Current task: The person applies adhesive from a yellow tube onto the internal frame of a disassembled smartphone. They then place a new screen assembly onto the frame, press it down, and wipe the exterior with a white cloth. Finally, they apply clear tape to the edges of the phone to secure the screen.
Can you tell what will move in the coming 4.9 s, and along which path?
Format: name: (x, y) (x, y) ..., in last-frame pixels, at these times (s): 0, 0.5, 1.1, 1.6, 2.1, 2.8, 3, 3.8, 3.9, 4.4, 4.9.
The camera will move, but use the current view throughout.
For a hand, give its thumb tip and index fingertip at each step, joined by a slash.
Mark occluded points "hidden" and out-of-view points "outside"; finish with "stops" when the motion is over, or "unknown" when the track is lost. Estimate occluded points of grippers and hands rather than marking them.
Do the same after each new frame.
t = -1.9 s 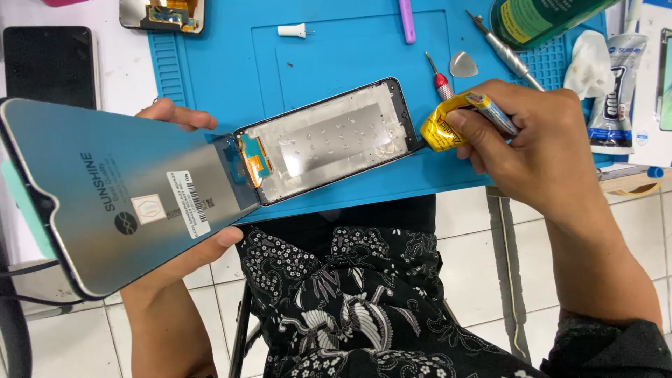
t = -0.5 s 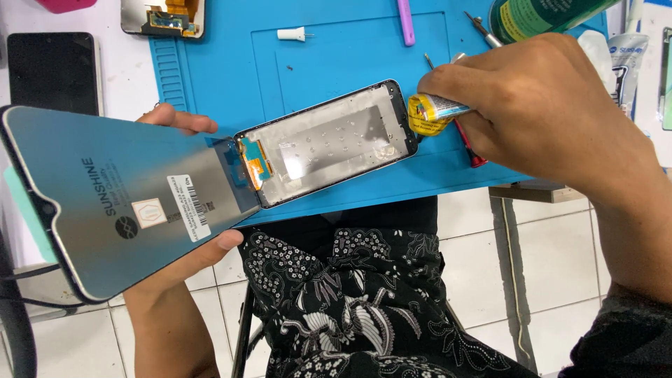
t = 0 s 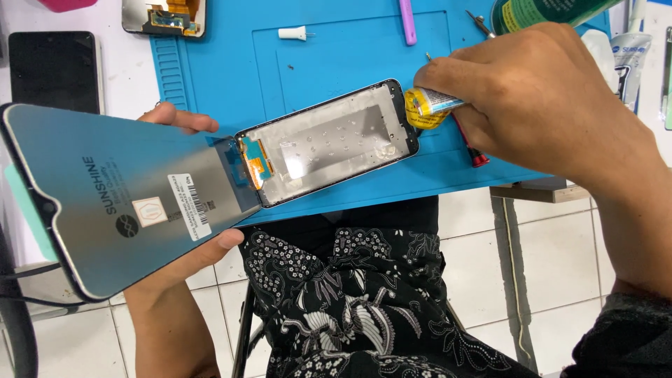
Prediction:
yellow adhesive tube: (428, 106) (428, 93) (428, 89) (425, 81) (414, 81) (425, 78) (426, 79) (423, 73) (422, 74) (431, 61) (515, 98)
Sunshine replacement screen assembly: (133, 197) (134, 197) (135, 197) (133, 197) (134, 197) (134, 198) (134, 197) (133, 197) (133, 197) (136, 197) (265, 125)
left hand: (230, 231)/(167, 112) (228, 233)/(170, 112) (229, 234)/(169, 112) (229, 232)/(168, 113) (229, 233)/(169, 114) (230, 232)/(170, 115) (231, 232)/(172, 117) (229, 230)/(170, 116) (230, 231)/(170, 116) (229, 233)/(169, 115) (289, 204)/(179, 88)
right hand: (490, 94)/(439, 88) (468, 79)/(432, 70) (464, 77)/(430, 67) (442, 72)/(425, 53) (438, 68)/(417, 51) (467, 64)/(431, 51) (463, 62)/(433, 52) (468, 59)/(431, 43) (464, 63)/(427, 50) (441, 56)/(441, 45) (515, 90)/(497, 93)

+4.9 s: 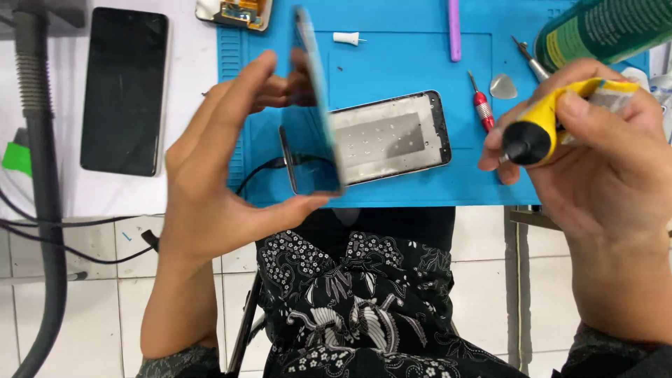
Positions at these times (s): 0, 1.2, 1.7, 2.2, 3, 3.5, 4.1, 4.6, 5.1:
yellow adhesive tube: (556, 116) (491, 132) (514, 126) (394, 126) (300, 155) (294, 162) (291, 162) (293, 163) (290, 157)
Sunshine replacement screen assembly: (314, 116) (405, 135) (408, 132) (403, 129) (394, 146) stops
left hand: (331, 188)/(263, 68) (391, 275)/(390, 223) (388, 278)/(366, 161) (382, 263)/(367, 163) (387, 267)/(390, 166) (390, 266)/(395, 167) stops
right hand: (558, 108)/(539, 110) (484, 122)/(470, 124) (503, 116)/(495, 111) (351, 124)/(367, 154) (300, 154)/(302, 148) (296, 156)/(296, 153) (292, 154)/(293, 153) (292, 157)/(294, 154) (292, 148)/(293, 149)

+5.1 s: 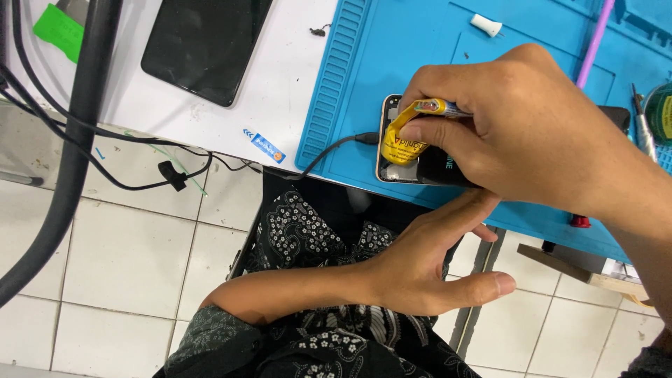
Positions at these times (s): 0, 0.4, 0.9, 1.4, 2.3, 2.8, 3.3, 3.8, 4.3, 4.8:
yellow adhesive tube: (404, 133) (405, 134) (405, 130) (408, 125) (409, 120) (409, 122) (411, 119) (413, 111) (414, 103) (415, 99)
Sunshine replacement screen assembly: (489, 152) (490, 152) (489, 152) (491, 153) (492, 152) (492, 153) (493, 154) (499, 154) (502, 152) (505, 152)
right hand: (413, 124)/(410, 125) (411, 125)/(407, 125) (414, 119)/(413, 117) (416, 113)/(416, 111) (418, 110)/(414, 108) (418, 111)/(417, 108) (419, 107)/(418, 106) (422, 100)/(420, 96) (425, 91)/(423, 86) (427, 87)/(425, 81)

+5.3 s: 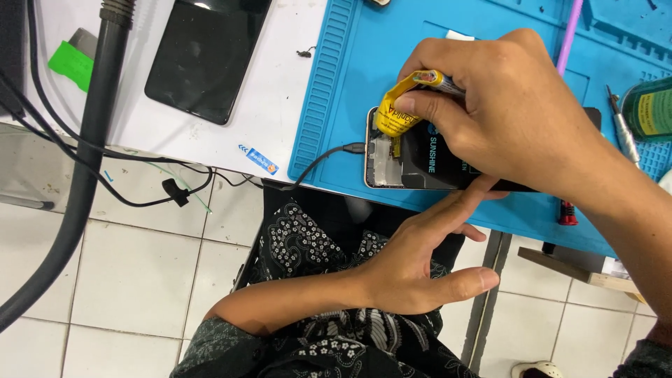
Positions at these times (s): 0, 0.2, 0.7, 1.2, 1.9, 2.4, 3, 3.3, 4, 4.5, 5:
yellow adhesive tube: (397, 105) (394, 115) (396, 110) (399, 97) (398, 97) (399, 96) (400, 91) (404, 85) stops
right hand: (405, 95)/(406, 87) (405, 104)/(401, 102) (404, 99)/(402, 93) (408, 85)/(412, 79) (406, 83)/(411, 79) (405, 83)/(410, 79) (405, 80)/(412, 71) (412, 72)/(419, 66) stops

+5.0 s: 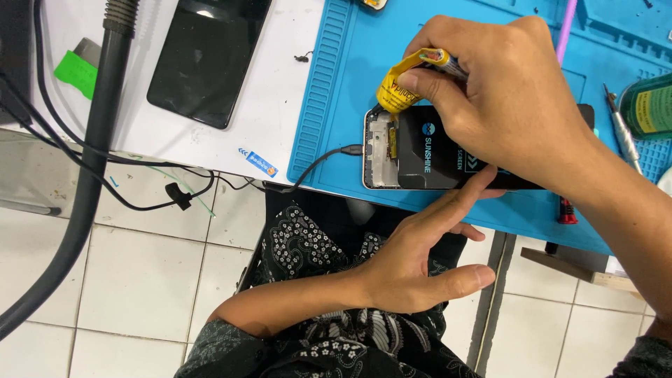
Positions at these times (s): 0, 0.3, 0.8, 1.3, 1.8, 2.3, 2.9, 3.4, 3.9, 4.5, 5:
yellow adhesive tube: (400, 82) (401, 81) (459, 56) (660, 11) outside outside stops
Sunshine replacement screen assembly: (491, 149) (492, 149) (494, 146) (504, 142) (515, 148) (502, 145) (507, 150) stops
small white tube cap: hidden hidden hidden (460, 39) (460, 39) (506, 25) outside (549, 40) (547, 38) (540, 37) (539, 28)
left hand: (490, 274)/(491, 168) (491, 274)/(492, 170) (490, 272)/(492, 166) (497, 265)/(495, 166) (502, 270)/(498, 170) (494, 268)/(491, 169) (497, 272)/(493, 173) stops
right hand: (408, 71)/(414, 68) (408, 70)/(416, 66) (457, 41)/(462, 38) outside outside unknown

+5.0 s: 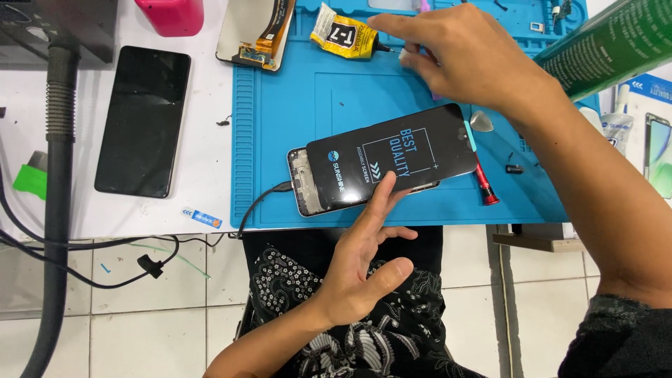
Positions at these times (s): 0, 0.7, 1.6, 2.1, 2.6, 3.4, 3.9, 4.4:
yellow adhesive tube: (343, 36) (339, 41) (357, 42) stops
Sunshine replacement screen assembly: (391, 156) (389, 158) (386, 159) (387, 155) (388, 161) (373, 163) (360, 166) (360, 166)
small white tube cap: (405, 55) (388, 53) (406, 47) stops
left hand: (408, 259)/(388, 179) (406, 260)/(387, 179) (403, 258)/(385, 177) (402, 257)/(386, 179) (401, 263)/(385, 179) (334, 334)/(346, 281) (325, 240)/(294, 183) (321, 238)/(297, 180)
right hand: (406, 57)/(379, 21) (376, 58)/(358, 17) (450, 217)/(396, 109) (465, 197)/(464, 73) (433, 199)/(409, 98) (414, 196)/(393, 101) stops

